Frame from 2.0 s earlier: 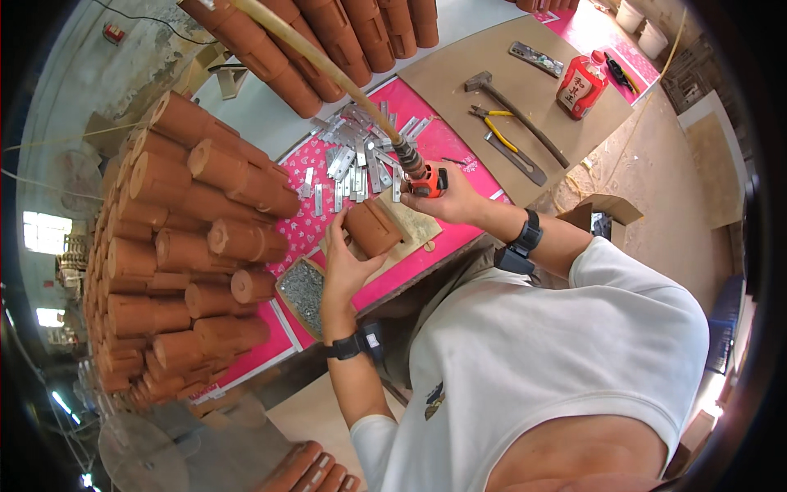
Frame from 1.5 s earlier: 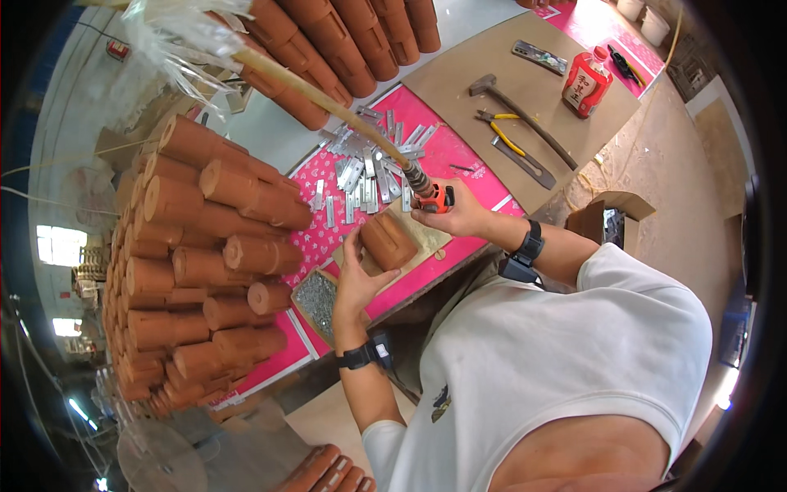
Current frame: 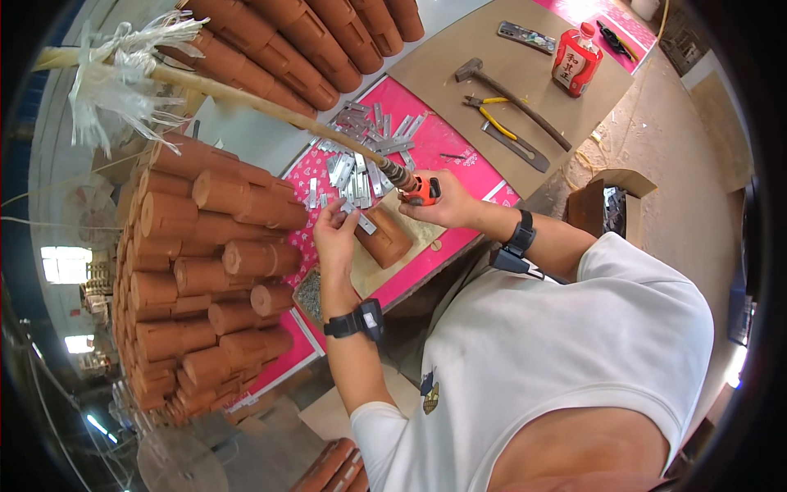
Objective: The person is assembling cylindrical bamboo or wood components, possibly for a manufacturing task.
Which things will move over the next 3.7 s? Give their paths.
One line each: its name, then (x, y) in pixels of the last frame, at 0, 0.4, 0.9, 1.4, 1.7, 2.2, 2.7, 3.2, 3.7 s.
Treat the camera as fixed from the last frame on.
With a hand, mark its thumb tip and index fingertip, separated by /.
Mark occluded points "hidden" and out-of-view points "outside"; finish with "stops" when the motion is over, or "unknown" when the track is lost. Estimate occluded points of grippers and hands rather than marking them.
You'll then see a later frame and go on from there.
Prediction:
orange pneumatic screwdriver: (418, 189) (422, 191) (422, 191) (422, 190) (418, 186) (426, 186) (419, 189) (416, 190) (388, 171)
flat metal bracket: (360, 219) (366, 219) (376, 230) stops
left hand: (355, 213)/(342, 201) (364, 211)/(352, 201) (382, 231)/(363, 217) (396, 258)/(353, 213) (394, 254)/(352, 210) (407, 252)/(356, 212) (330, 298)/(324, 296) (324, 301)/(319, 301) (342, 278)/(341, 270)
right hand: (405, 212)/(408, 200) (407, 214)/(408, 199) (408, 214)/(409, 200) (407, 213)/(407, 200) (405, 210)/(406, 197) (411, 211)/(412, 199) (406, 211)/(408, 198) (403, 214)/(407, 201) (366, 209)/(373, 196)

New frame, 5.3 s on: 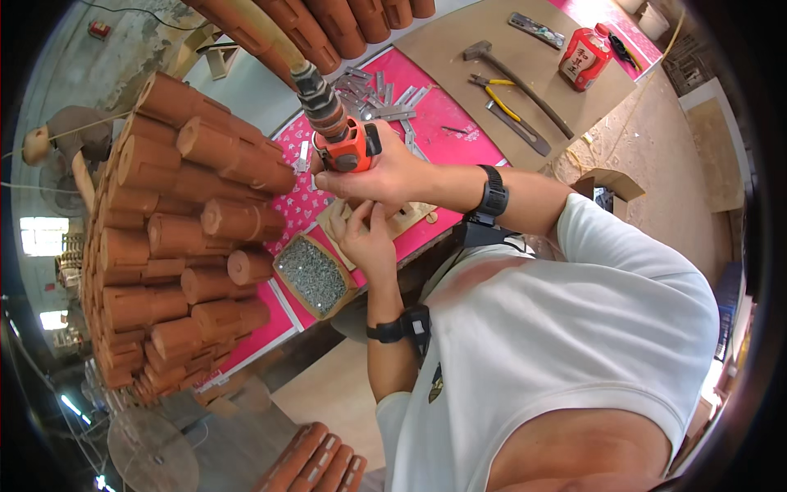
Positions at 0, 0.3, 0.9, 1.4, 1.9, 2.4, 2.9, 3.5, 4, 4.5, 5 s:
orange pneumatic screwdriver: (346, 144) (343, 147) (349, 151) (351, 149) (352, 148) (351, 151) (358, 160) (372, 143) (416, 149) stops
brown grooved wooden cylinder: (384, 210) (385, 208) (377, 211) (378, 212) (377, 211) (375, 214) (381, 217) (376, 203) stops
flat metal bracket: hidden hidden hidden hidden hidden (376, 204) (373, 200) (369, 196) (364, 190) (370, 194) (370, 195)
left hand: (382, 204)/(372, 203) (379, 201)/(372, 199) (380, 202)/(368, 197) (380, 205)/(370, 199) (381, 204)/(370, 198) (391, 206)/(360, 194) (410, 211)/(352, 193) (408, 212)/(349, 194) (400, 215)/(376, 204) (399, 218)/(380, 214) (401, 216)/(380, 213)
right hand: (320, 185)/(324, 170) (322, 185)/(324, 170) (328, 192)/(326, 179) (330, 188)/(326, 174) (331, 187)/(327, 176) (331, 189)/(325, 175) (332, 195)/(334, 178) (346, 181)/(348, 169) (400, 167)/(405, 159) stops

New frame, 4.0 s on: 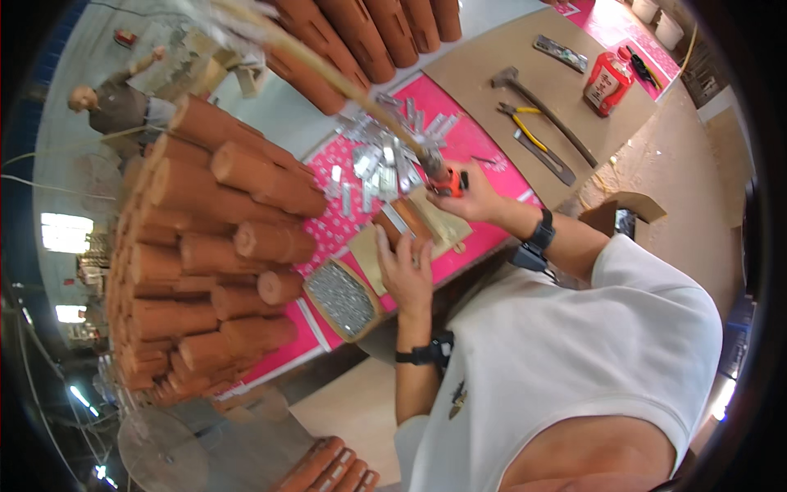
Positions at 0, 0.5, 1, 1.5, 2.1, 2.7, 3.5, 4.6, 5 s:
left hand: (430, 244)/(407, 233) (429, 247)/(411, 243) (431, 245)/(410, 242) (430, 245)/(410, 242) (430, 244)/(409, 241) (430, 245)/(409, 242) (429, 246)/(408, 242) (457, 383)/(452, 370) (441, 399)/(441, 379)

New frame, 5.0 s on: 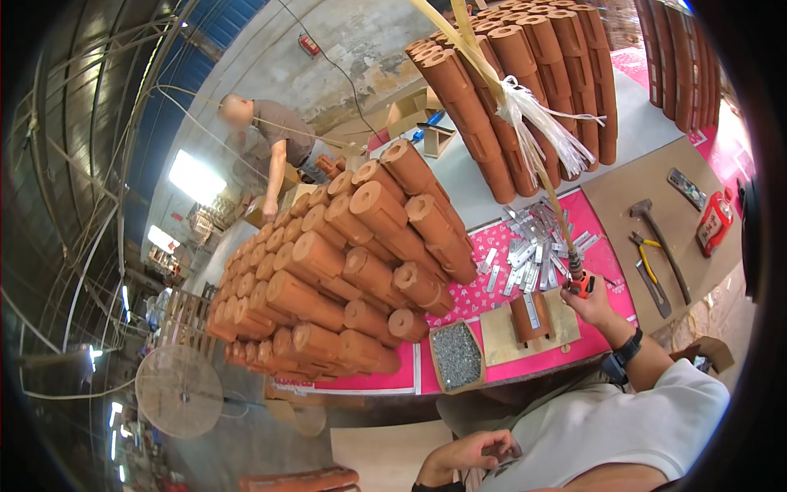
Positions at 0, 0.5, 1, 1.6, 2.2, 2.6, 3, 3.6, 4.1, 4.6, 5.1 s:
orange pneumatic screwdriver: (578, 282) (579, 282) (577, 286) (576, 279) (573, 285) (575, 272) (541, 251) (532, 265) (538, 260) (534, 255) (535, 266)
left hand: (496, 463)/(500, 451) (490, 472)/(503, 458) (498, 398)/(498, 398) (456, 345)/(449, 341) (447, 350)/(444, 347) (477, 344)/(477, 340) (524, 330)/(526, 325) (530, 333)/(532, 327) (535, 321)/(532, 318) (526, 302)/(524, 296) (554, 321)/(512, 290)
right hand: (563, 294)/(568, 289) (563, 294)/(568, 288) (560, 296)/(567, 289) (559, 291)/(565, 284) (557, 297)/(562, 288) (553, 287)/(559, 278) (515, 277)/(518, 272) (505, 292)/(508, 283) (510, 285)/(511, 277) (511, 274)/(512, 267) (511, 283)/(511, 275)

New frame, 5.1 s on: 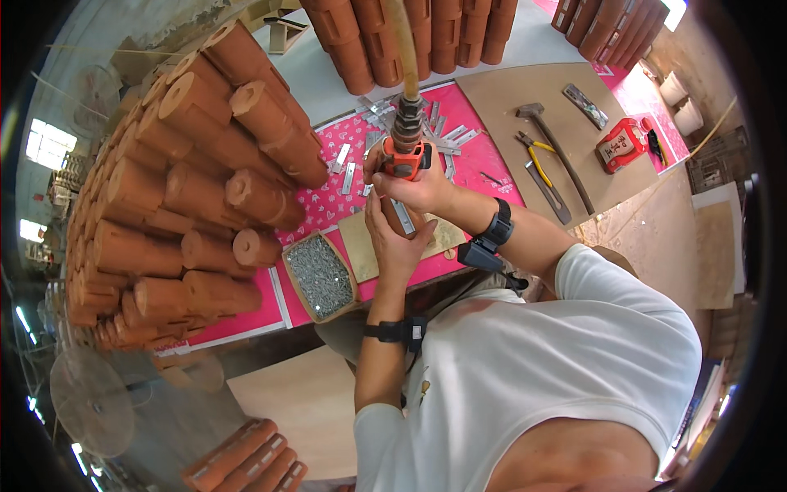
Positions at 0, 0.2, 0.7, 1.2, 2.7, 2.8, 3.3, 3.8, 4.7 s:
orange pneumatic screwdriver: (405, 157) (404, 163) (443, 137) (475, 182) (461, 187) stops
flat metal bracket: (348, 178) (348, 178) (348, 178) (348, 178) (372, 180) (378, 182) (381, 189) (393, 212) (398, 213)
left hand: (431, 223)/(374, 191) (433, 224)/(373, 191) (434, 234)/(387, 186) (406, 246)/(379, 189) (368, 172)/(357, 159) (375, 174)/(366, 160) (380, 182)/(369, 169) (386, 203)/(375, 192) (408, 248)/(381, 191)
right hand: (374, 181)/(373, 171) (375, 184)/(378, 175) (408, 165)/(408, 152) (455, 196)/(460, 189) (446, 204)/(446, 190) (445, 204)/(445, 190) (447, 204)/(448, 190) stops

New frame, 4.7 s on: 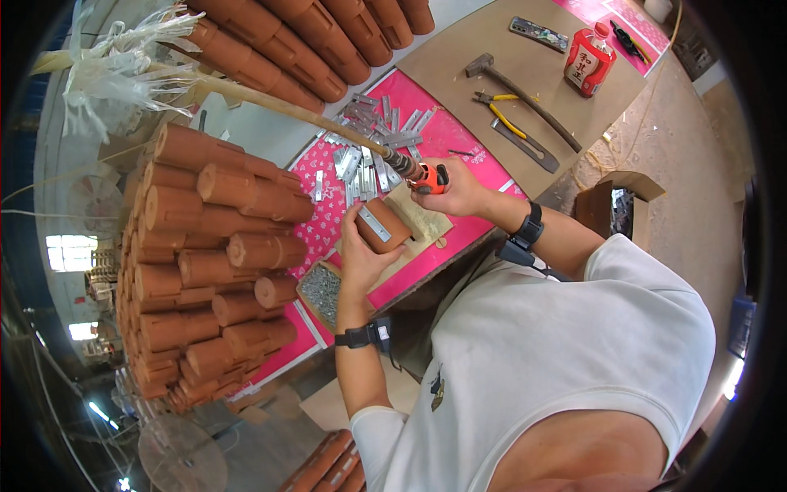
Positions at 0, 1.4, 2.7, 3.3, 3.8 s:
orange pneumatic screwdriver: (428, 178) (432, 175) (428, 166) (348, 195) (353, 198)
left hand: (403, 248)/(359, 206) (335, 296)/(330, 296) (363, 275)/(364, 266) (401, 253)/(400, 244) (405, 251)/(403, 244)
right hand: (417, 201)/(419, 189) (419, 197)/(423, 185) (411, 191)/(410, 180) (333, 241)/(331, 226) (333, 239)/(331, 224)

